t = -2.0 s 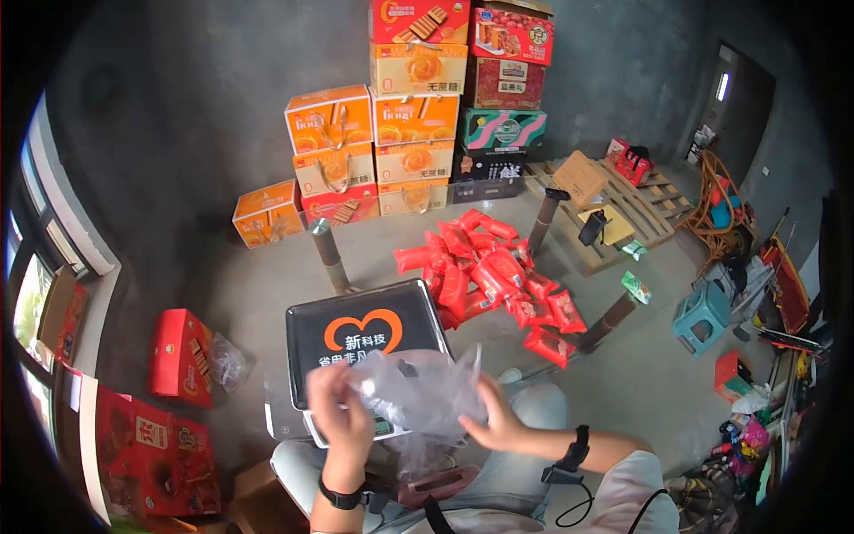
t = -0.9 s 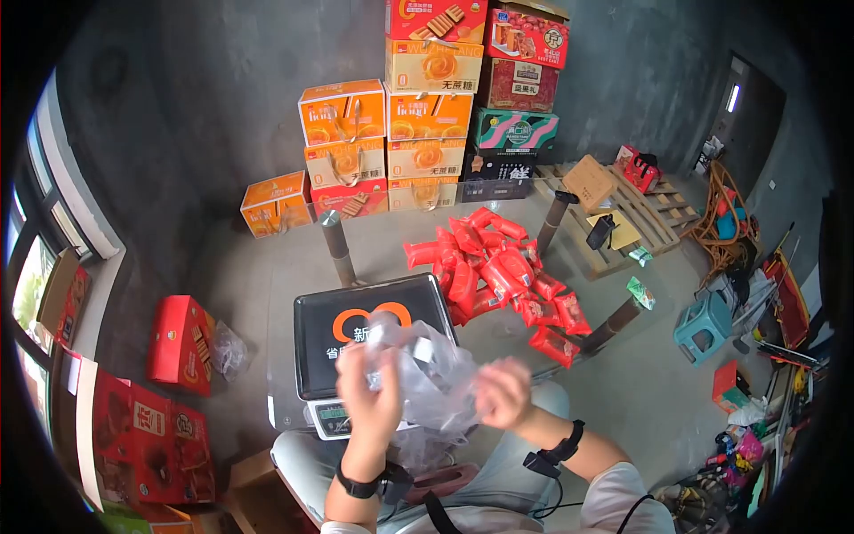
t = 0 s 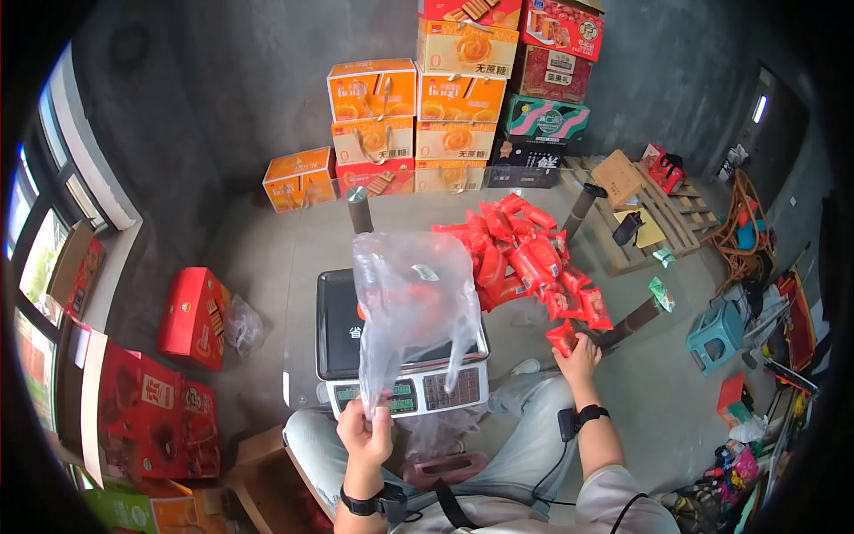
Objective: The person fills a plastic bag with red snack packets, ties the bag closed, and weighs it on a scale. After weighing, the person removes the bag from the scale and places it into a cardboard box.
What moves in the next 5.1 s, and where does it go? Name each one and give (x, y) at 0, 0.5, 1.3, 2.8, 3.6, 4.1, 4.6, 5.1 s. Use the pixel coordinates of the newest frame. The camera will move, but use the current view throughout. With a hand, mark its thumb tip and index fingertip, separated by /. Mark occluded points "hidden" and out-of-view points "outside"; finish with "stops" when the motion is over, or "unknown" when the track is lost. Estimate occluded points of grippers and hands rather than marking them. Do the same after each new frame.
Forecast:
clear plastic bag: (414, 300) (430, 319) (429, 319) (407, 356) (411, 248) (411, 308) (409, 313) (411, 315)
red snack packet: (562, 338) (515, 371) (454, 340) (389, 367) (395, 280) (371, 316) stops
red snack packet: (563, 306) (563, 306) (563, 306) (540, 380) (432, 254) (429, 286) stops
red snack packet: (538, 262) (538, 262) (538, 262) (538, 262) (538, 262) (538, 262) (532, 264) (538, 322)
left hand: (382, 403)/(381, 399) (417, 414)/(422, 389) (412, 417)/(411, 422) (374, 413)/(375, 409) (337, 261)/(333, 221) (381, 373)/(382, 383) (369, 402)/(374, 410) (388, 400)/(381, 385)
right hand: (560, 350)/(581, 333) (509, 389)/(526, 359) (451, 348)/(452, 325) (508, 398)/(521, 352) (443, 245)/(465, 201) (512, 331)/(513, 325) (516, 284)/(539, 271) (527, 330)/(542, 320)

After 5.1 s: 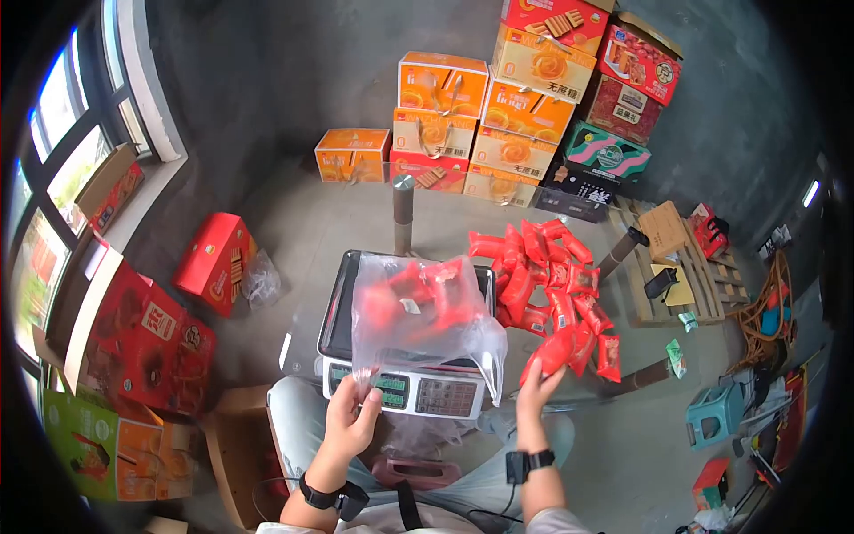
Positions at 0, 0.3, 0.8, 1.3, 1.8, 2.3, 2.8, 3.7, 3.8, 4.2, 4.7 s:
clear plastic bag: (424, 315) (427, 314) (412, 315) (414, 318) (411, 314) (408, 317) (407, 316) (403, 315) (402, 316) (391, 325) (409, 326)
red snack packet: (548, 355) (446, 380) (422, 347) (412, 350) (412, 350) hidden hidden hidden hidden hidden hidden
red snack packet: (582, 347) (582, 347) (582, 347) (579, 345) (514, 398) (394, 328) hidden hidden hidden hidden hidden
red snack packet: (608, 356) (608, 356) (608, 356) (608, 356) (608, 356) (608, 356) (608, 356) (507, 389) (467, 384) (426, 318) hidden
left hand: (377, 392)/(375, 375) (396, 408)/(387, 366) (388, 414)/(381, 381) (400, 421)/(391, 378) (398, 414)/(406, 389) (395, 430)/(399, 395) (388, 419)/(383, 388) (379, 401)/(365, 366) (384, 407)/(370, 371) (385, 428)/(358, 372) (353, 394)/(348, 386)
right hand: (536, 360)/(554, 353) (452, 401)/(474, 369) (431, 368)/(454, 343) (563, 353)/(578, 342) (511, 410)/(515, 404) (393, 373)/(384, 341) (522, 387)/(538, 372) (499, 409)/(523, 383) (463, 409)/(483, 375) (395, 346)/(420, 295) (520, 386)/(512, 369)

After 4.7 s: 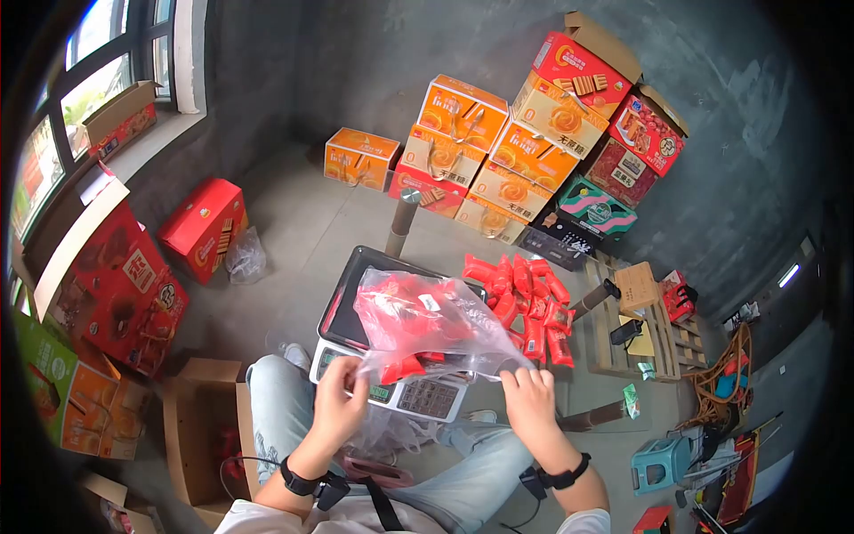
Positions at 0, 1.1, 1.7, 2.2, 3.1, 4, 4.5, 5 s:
clear plastic bag: (424, 320) (439, 341) (433, 339) (434, 336) (446, 339) (445, 339) (434, 339) (435, 338)
left hand: (364, 374)/(360, 366) (383, 368)/(392, 379) (409, 385)/(407, 357) (402, 374)/(412, 372) (422, 383)/(427, 377) (422, 371)/(420, 371) (417, 381)/(415, 379) (409, 368)/(409, 372)
right hand: (508, 389)/(505, 373) (429, 389)/(426, 383) (420, 389)/(423, 383) (405, 401)/(413, 382) (434, 392)/(436, 382) (434, 397)/(441, 388) (434, 388)/(438, 380) (423, 406)/(432, 390)

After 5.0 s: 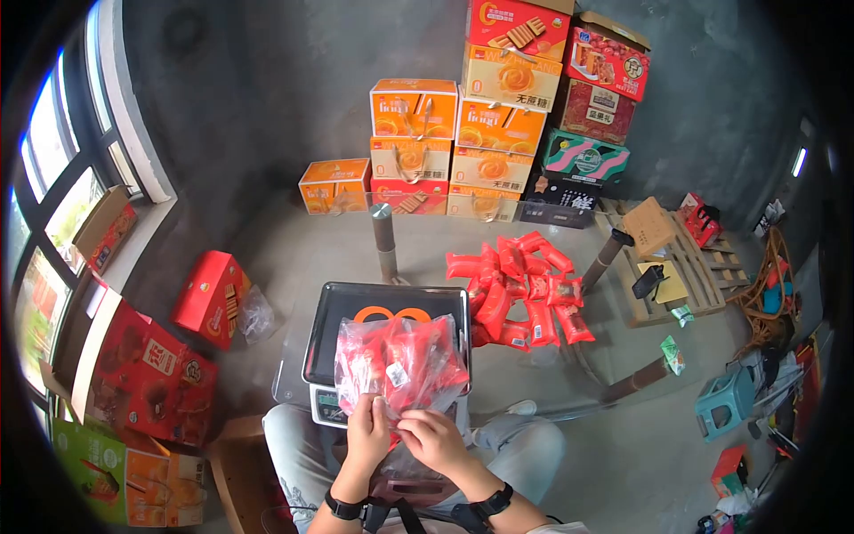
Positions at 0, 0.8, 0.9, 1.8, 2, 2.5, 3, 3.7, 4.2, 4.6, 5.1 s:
clear plastic bag: (398, 363) (399, 365) (400, 365) (395, 366) (393, 359) (379, 347) (357, 360) (369, 348) (366, 333) (359, 332) (364, 324)
left hand: (378, 400)/(382, 402) (389, 411)/(387, 411) (392, 413)/(390, 412) (351, 394)/(355, 396) (319, 374)/(332, 381) (312, 307)/(319, 323) (350, 283)/(358, 304) (296, 251)/(299, 260) (280, 265)/(282, 274) (262, 292)/(264, 303) (298, 266)/(301, 273)
right hand: (401, 434)/(401, 419) (404, 435)/(401, 422) (404, 441)/(401, 427) (408, 411)/(408, 397) (439, 394)/(442, 390) (430, 339)/(422, 340) (333, 385)/(332, 355) (386, 278)/(388, 288) (415, 254)/(416, 262) (440, 257)/(442, 265) (446, 280)/(446, 284)

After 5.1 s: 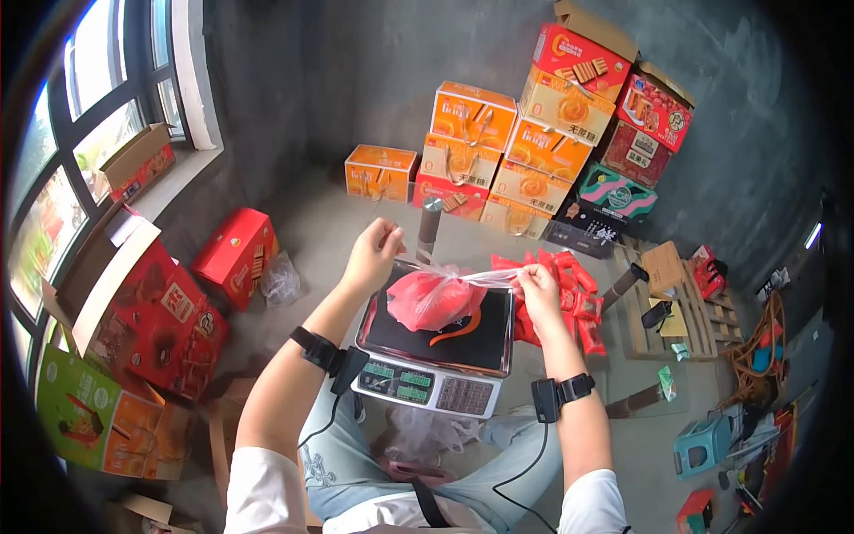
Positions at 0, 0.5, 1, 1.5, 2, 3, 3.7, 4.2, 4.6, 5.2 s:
clear plastic bag: (435, 299) (461, 317) (467, 313) (467, 313) (467, 313) (457, 312) (315, 358) (227, 467) (242, 470) (241, 469)
left hand: (399, 234)/(397, 241) (423, 318)/(420, 324) (400, 322)/(399, 330) (321, 349)/(318, 356) (332, 350)/(330, 350) (408, 323)/(399, 308) (282, 379)/(268, 364) (191, 463)/(193, 467) (202, 477)/(208, 480) (199, 469)/(206, 475)
right hand: (519, 272)/(518, 276) (537, 293)/(533, 294) (552, 325)/(555, 317) (575, 395)/(574, 398) (567, 396)/(568, 400) (500, 318)/(499, 321) (329, 374)/(343, 364) (248, 460)/(255, 459) (271, 455)/(276, 459) (273, 462)/(280, 465)

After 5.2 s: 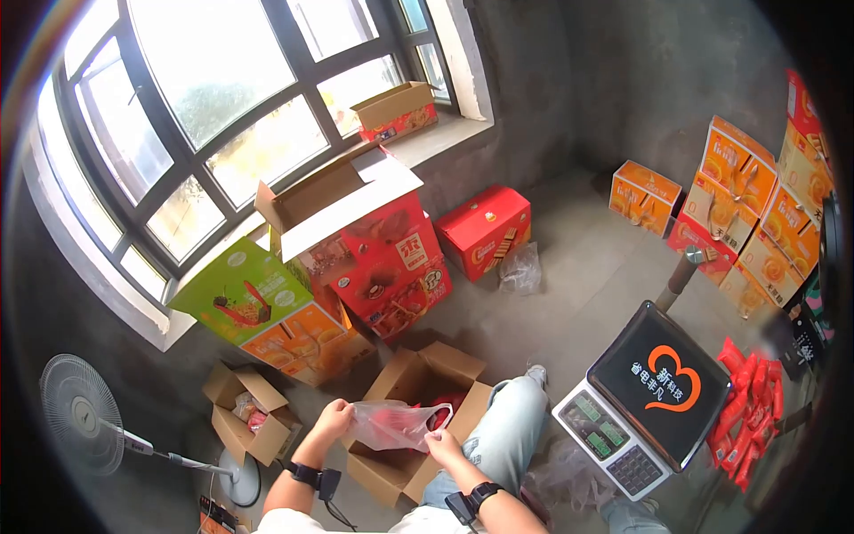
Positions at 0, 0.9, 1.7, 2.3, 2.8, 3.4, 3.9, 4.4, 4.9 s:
clear plastic bag: (391, 425) (451, 411) (717, 381) (726, 401) stops
left hand: (351, 405)/(352, 413) (441, 382)/(439, 393) (651, 340)/(642, 331) (628, 373)/(625, 351) (623, 372)/(623, 354) stops
right hand: (425, 434)/(429, 438) (432, 427)/(433, 424) (726, 435)/(734, 425) (659, 466)/(690, 443) (649, 463)/(686, 450) (650, 466)/(683, 452) stops

